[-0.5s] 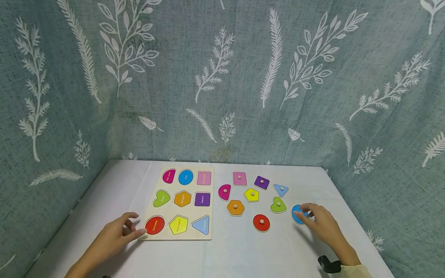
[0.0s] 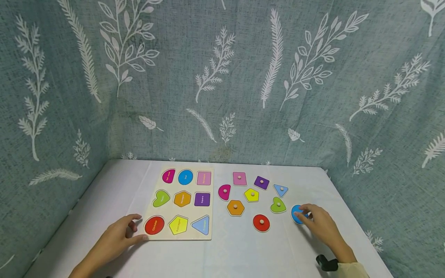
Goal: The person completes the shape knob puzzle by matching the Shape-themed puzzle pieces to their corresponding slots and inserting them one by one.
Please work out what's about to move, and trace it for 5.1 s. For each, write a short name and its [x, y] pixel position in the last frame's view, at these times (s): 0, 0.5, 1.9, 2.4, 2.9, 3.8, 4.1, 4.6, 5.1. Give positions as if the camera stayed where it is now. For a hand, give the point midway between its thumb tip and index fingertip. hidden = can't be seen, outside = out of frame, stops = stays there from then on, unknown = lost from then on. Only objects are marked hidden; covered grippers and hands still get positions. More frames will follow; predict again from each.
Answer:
light blue triangle puzzle piece: [281, 190] [281, 190] [281, 190] [280, 190] [281, 190] [281, 190] [280, 191] [274, 194] [266, 193]
right hand: [289, 210] [291, 209] [282, 189] [278, 190] [277, 190] [277, 190] [276, 190] [271, 193] [264, 193]

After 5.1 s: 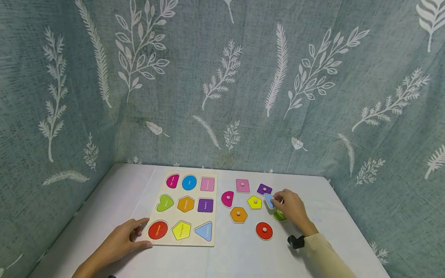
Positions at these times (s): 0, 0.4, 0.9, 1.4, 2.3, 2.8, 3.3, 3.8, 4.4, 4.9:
light blue triangle puzzle piece: [270, 200] [262, 201] [251, 207] [240, 212] [223, 222] [216, 224] [209, 227] [203, 230] stops
right hand: [267, 200] [258, 202] [247, 207] [237, 211] [219, 218] [213, 221] [205, 224] [200, 227] stops

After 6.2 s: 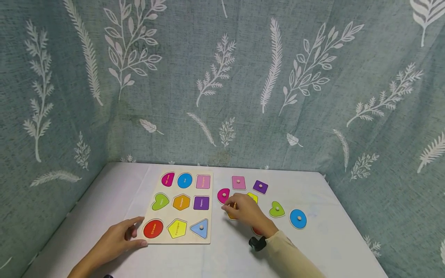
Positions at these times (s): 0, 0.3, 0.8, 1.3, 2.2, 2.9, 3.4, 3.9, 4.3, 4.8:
yellow pentagon puzzle piece: [252, 198] [252, 198] [252, 198] [249, 199] [249, 199] [246, 199] [241, 200] [234, 203] [228, 205] [221, 209]
right hand: [217, 208] [228, 202] [239, 199] [244, 198] [244, 199] [242, 199] [236, 200] [229, 202] [224, 205] [216, 208]

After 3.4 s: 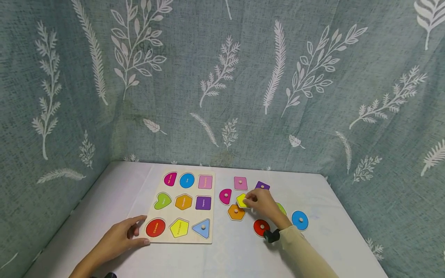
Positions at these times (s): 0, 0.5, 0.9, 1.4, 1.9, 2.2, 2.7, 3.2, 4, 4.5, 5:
yellow pentagon puzzle piece: [243, 201] [237, 203] [231, 205] [223, 209] [212, 214] [206, 217] [197, 222] [187, 228] [178, 228] stops
right hand: [238, 200] [231, 203] [226, 205] [218, 208] [209, 213] [202, 216] [193, 221] [184, 226] [175, 227] stops

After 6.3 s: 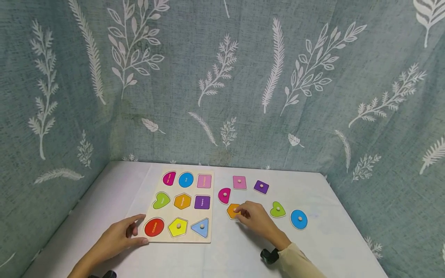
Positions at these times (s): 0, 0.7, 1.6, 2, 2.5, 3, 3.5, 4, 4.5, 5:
red circle puzzle piece: [260, 226] [260, 227] [260, 227] [258, 225] [252, 221] [242, 219] [227, 214] [209, 214] [196, 218] [183, 220]
right hand: [230, 214] [250, 221] [254, 227] [252, 224] [247, 221] [238, 218] [223, 214] [205, 214] [192, 218] [180, 220]

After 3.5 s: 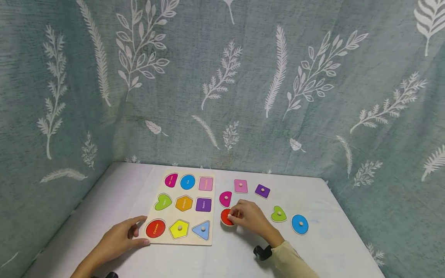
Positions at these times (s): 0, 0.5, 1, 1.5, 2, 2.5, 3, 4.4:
red circle puzzle piece: [228, 217] [211, 216] [198, 220] [185, 222] [173, 227] [162, 228] [156, 230] [155, 228]
right hand: [224, 217] [207, 217] [194, 220] [181, 222] [170, 226] [159, 227] [153, 229] [157, 225]

